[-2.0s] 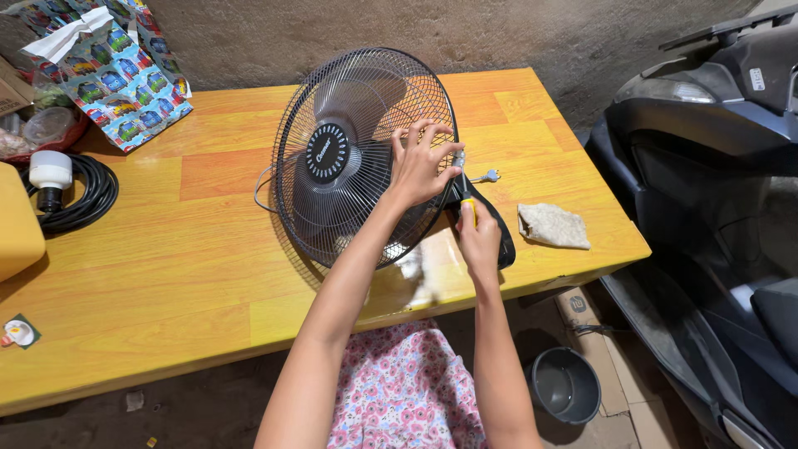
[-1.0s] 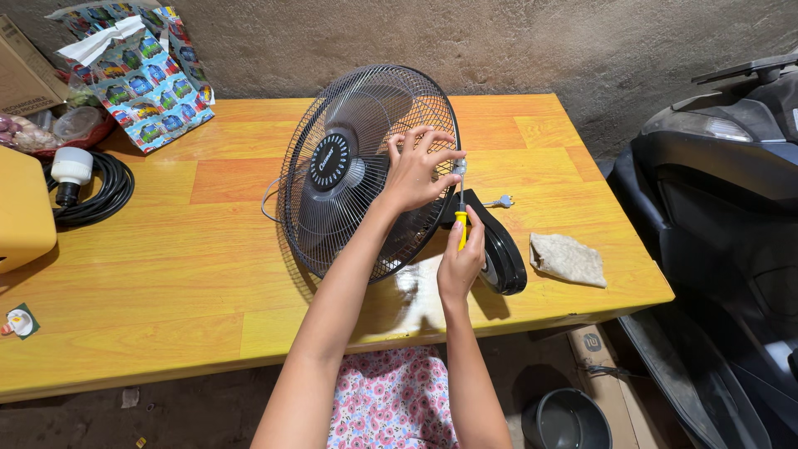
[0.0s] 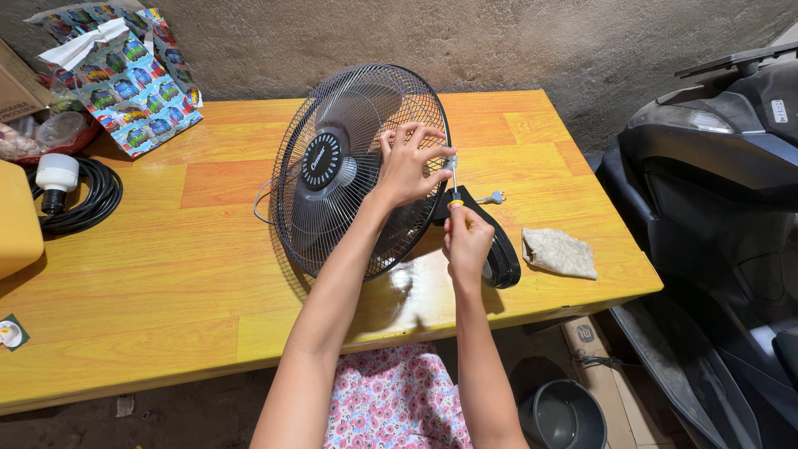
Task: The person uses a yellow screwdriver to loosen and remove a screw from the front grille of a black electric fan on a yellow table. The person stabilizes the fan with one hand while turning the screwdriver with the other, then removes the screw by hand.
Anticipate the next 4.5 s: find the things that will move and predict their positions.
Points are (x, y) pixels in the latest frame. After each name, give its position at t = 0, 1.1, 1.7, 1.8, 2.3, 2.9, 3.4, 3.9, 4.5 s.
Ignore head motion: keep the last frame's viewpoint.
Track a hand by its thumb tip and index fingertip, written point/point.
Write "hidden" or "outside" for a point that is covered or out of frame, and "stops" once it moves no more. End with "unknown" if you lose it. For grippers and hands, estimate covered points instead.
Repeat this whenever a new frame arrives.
right hand: (456, 203)/(445, 220) (464, 198)/(455, 202) (454, 212)/(463, 197) (460, 215)/(465, 196) (464, 204)/(467, 198) (464, 207)/(453, 214) (455, 212)/(470, 203) (453, 215)/(449, 204) (452, 211)/(458, 219)

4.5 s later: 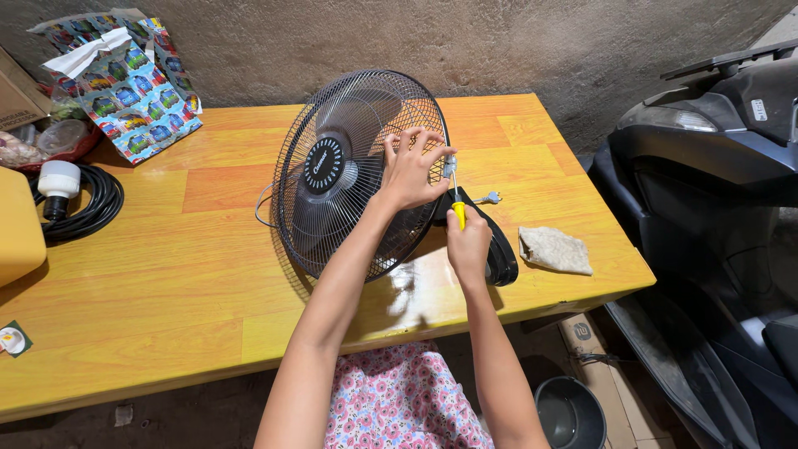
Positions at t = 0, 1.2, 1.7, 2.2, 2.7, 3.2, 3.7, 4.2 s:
right hand: (450, 209)/(457, 216) (449, 207)/(442, 216) (460, 213)/(462, 217) (468, 209)/(443, 210) (456, 207)/(450, 213) (453, 210)/(464, 198) (456, 214)/(447, 207) (455, 209)/(446, 215)

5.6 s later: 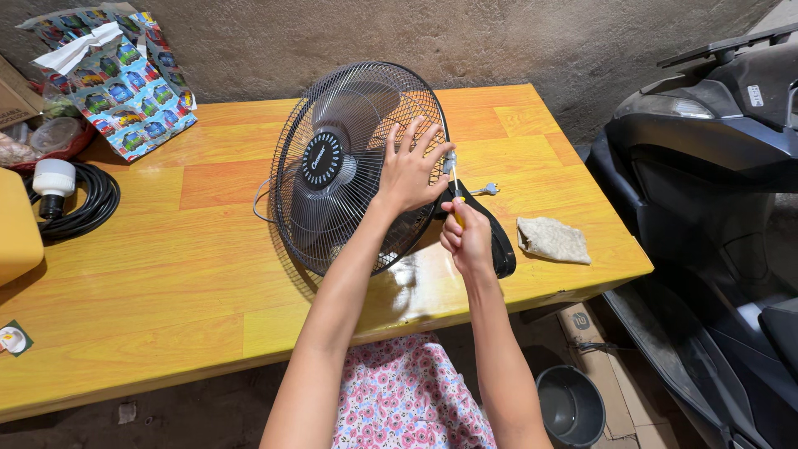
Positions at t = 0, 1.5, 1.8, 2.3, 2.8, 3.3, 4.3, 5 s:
right hand: (459, 200)/(445, 209) (460, 211)/(454, 206) (455, 209)/(455, 204) (452, 208)/(454, 202) (450, 206)/(453, 201) (448, 197)/(465, 193) (464, 194)/(450, 197) (460, 206)/(463, 207)

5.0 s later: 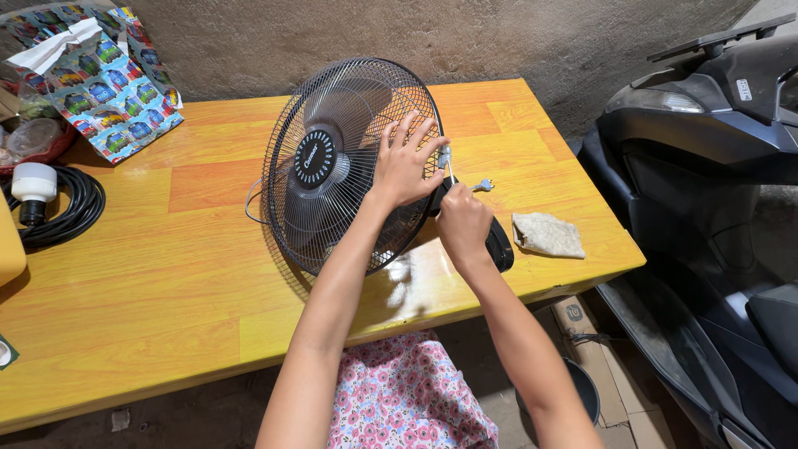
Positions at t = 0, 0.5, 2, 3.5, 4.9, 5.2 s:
right hand: (454, 200)/(456, 201) (444, 193)/(442, 200) (451, 193)/(454, 183) (446, 197)/(453, 199) (447, 199)/(450, 197) (454, 198)/(455, 191)

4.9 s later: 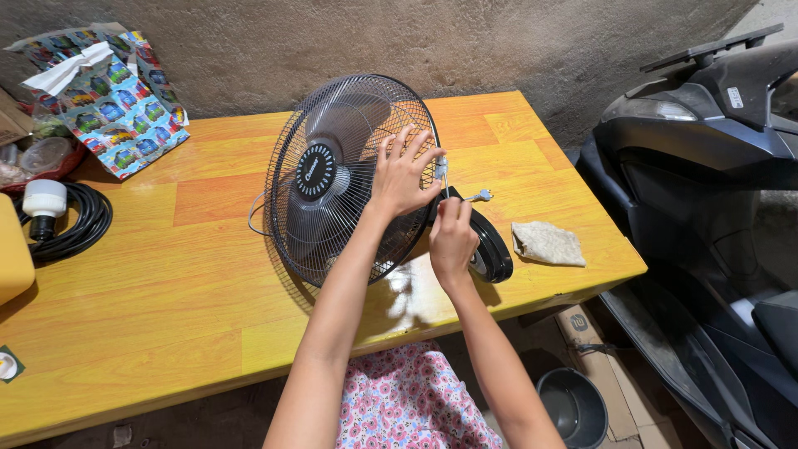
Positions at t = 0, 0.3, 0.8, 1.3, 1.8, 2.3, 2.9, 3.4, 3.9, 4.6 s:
right hand: (442, 209)/(446, 207) (450, 209)/(450, 201) (451, 205)/(437, 210) (447, 210)/(459, 207) (446, 216)/(434, 219) (442, 218)/(438, 222) (449, 213)/(433, 211) (443, 210)/(445, 217) (449, 208)/(461, 206) (444, 201)/(454, 207)

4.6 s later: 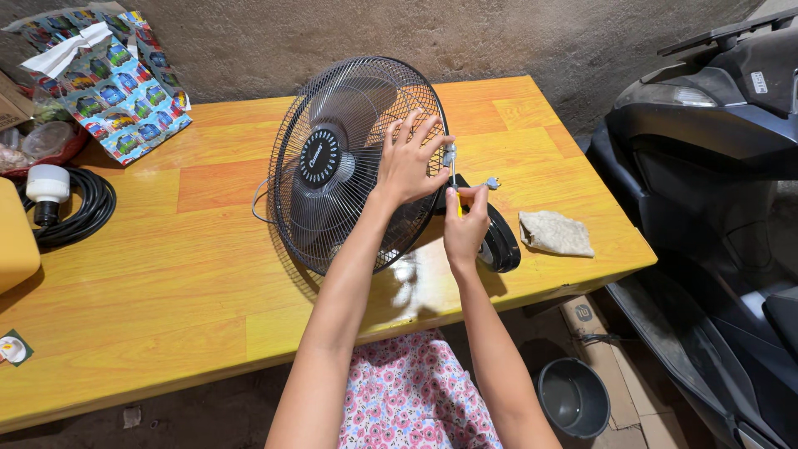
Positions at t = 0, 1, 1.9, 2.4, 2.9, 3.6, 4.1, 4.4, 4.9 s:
right hand: (451, 189)/(461, 195) (469, 185)/(461, 196) (454, 189)/(454, 193) (463, 185)/(449, 198) (452, 193)/(463, 202) (459, 198)/(445, 201) (455, 193)/(455, 205) (452, 201)/(465, 197) (453, 199)/(445, 197)

